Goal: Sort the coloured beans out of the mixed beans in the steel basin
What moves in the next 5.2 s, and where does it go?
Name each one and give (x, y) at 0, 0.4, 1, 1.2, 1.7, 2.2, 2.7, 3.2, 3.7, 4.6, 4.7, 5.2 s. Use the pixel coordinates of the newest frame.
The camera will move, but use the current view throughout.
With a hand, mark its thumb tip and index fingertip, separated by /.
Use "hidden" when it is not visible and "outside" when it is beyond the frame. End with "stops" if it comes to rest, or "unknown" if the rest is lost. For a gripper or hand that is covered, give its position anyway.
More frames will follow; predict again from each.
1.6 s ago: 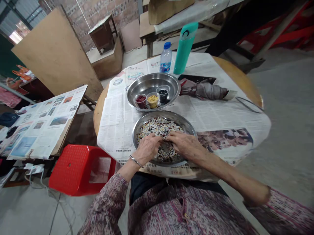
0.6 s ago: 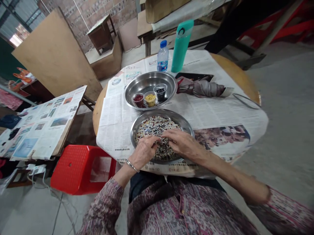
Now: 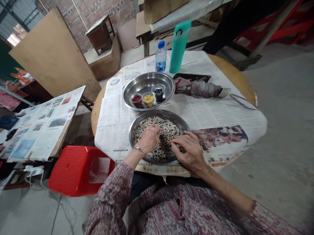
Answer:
left hand: (157, 134)/(162, 132) (166, 141)/(172, 140) (154, 131)/(154, 129) (162, 149)/(159, 137) (170, 129)/(172, 124) (151, 136)/(149, 130) (157, 132)/(156, 123) (161, 142)/(166, 142) (154, 134)/(159, 131) (152, 133)/(156, 133) (157, 136)/(161, 136) (154, 141)/(163, 131)
right hand: (172, 143)/(170, 144) (175, 143)/(170, 140) (177, 142)/(173, 141) (176, 142)/(172, 141) (177, 142)/(174, 138) stops

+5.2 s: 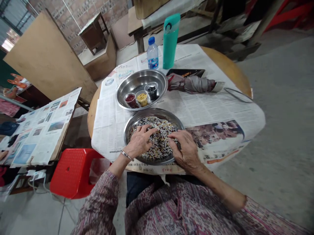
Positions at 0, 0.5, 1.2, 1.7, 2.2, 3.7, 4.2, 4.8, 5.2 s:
left hand: (149, 141)/(158, 130) (143, 132)/(147, 132) (146, 133)/(149, 134) (159, 151)/(166, 151) (156, 136)/(161, 135) (146, 126)/(145, 126) (157, 135)/(164, 133) (159, 144)/(159, 141) (169, 144)/(171, 130)

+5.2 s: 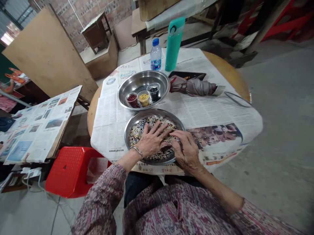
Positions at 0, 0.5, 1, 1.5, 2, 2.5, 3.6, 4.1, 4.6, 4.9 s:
left hand: (169, 144)/(172, 131) (168, 152)/(160, 128) (159, 128)/(156, 124) (143, 142)/(142, 146) (136, 144)/(137, 145) (139, 143)/(140, 147) (136, 143)/(136, 144) stops
right hand: (173, 141)/(169, 135) (173, 141)/(169, 135) (173, 140)/(169, 135) (168, 143)/(165, 140) (141, 155)/(137, 155) (158, 136)/(158, 136) (152, 150)/(151, 151) (145, 136)/(143, 135) (156, 154)/(153, 158) (145, 133)/(144, 128)

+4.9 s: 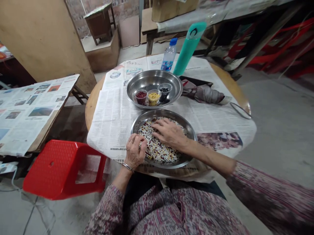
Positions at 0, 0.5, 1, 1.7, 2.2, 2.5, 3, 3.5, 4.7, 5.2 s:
right hand: (153, 133)/(151, 128) (160, 145)/(160, 148) (163, 142)/(160, 143) (154, 154)/(151, 157) (168, 131)/(168, 127) (160, 142)/(155, 140) (154, 131)/(151, 130) (171, 159)/(168, 166) (165, 128)/(163, 123) (153, 153)/(146, 154)

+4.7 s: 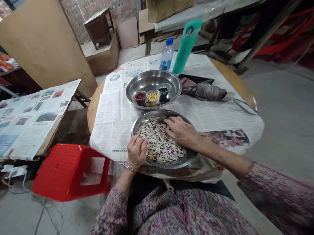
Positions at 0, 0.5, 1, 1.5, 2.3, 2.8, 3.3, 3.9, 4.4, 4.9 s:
left hand: (144, 142)/(147, 146) (145, 142)/(147, 146) (144, 142)/(147, 145) (145, 142)/(147, 146) (143, 141)/(146, 143) (144, 142)/(147, 145) (144, 141)/(147, 144) (144, 141)/(147, 145) (144, 141)/(147, 145) (158, 156)/(154, 142)
right hand: (166, 128)/(163, 124) (154, 153)/(147, 155) (156, 133)/(152, 131) unknown

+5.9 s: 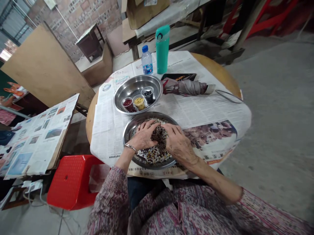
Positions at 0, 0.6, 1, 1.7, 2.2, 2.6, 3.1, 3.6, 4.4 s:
left hand: (153, 139)/(161, 125) (161, 155)/(160, 144) (162, 140)/(164, 136) (154, 145)/(158, 142) (156, 136)/(157, 132) (144, 147)/(146, 149) (140, 153)/(140, 158) stops
right hand: (168, 136)/(159, 125) (169, 136)/(160, 126) (166, 133)/(161, 126) (165, 134)/(159, 126) (165, 134)/(160, 125) (159, 140)/(157, 136) (158, 138)/(153, 137) (143, 139)/(139, 141) (145, 151)/(141, 151)

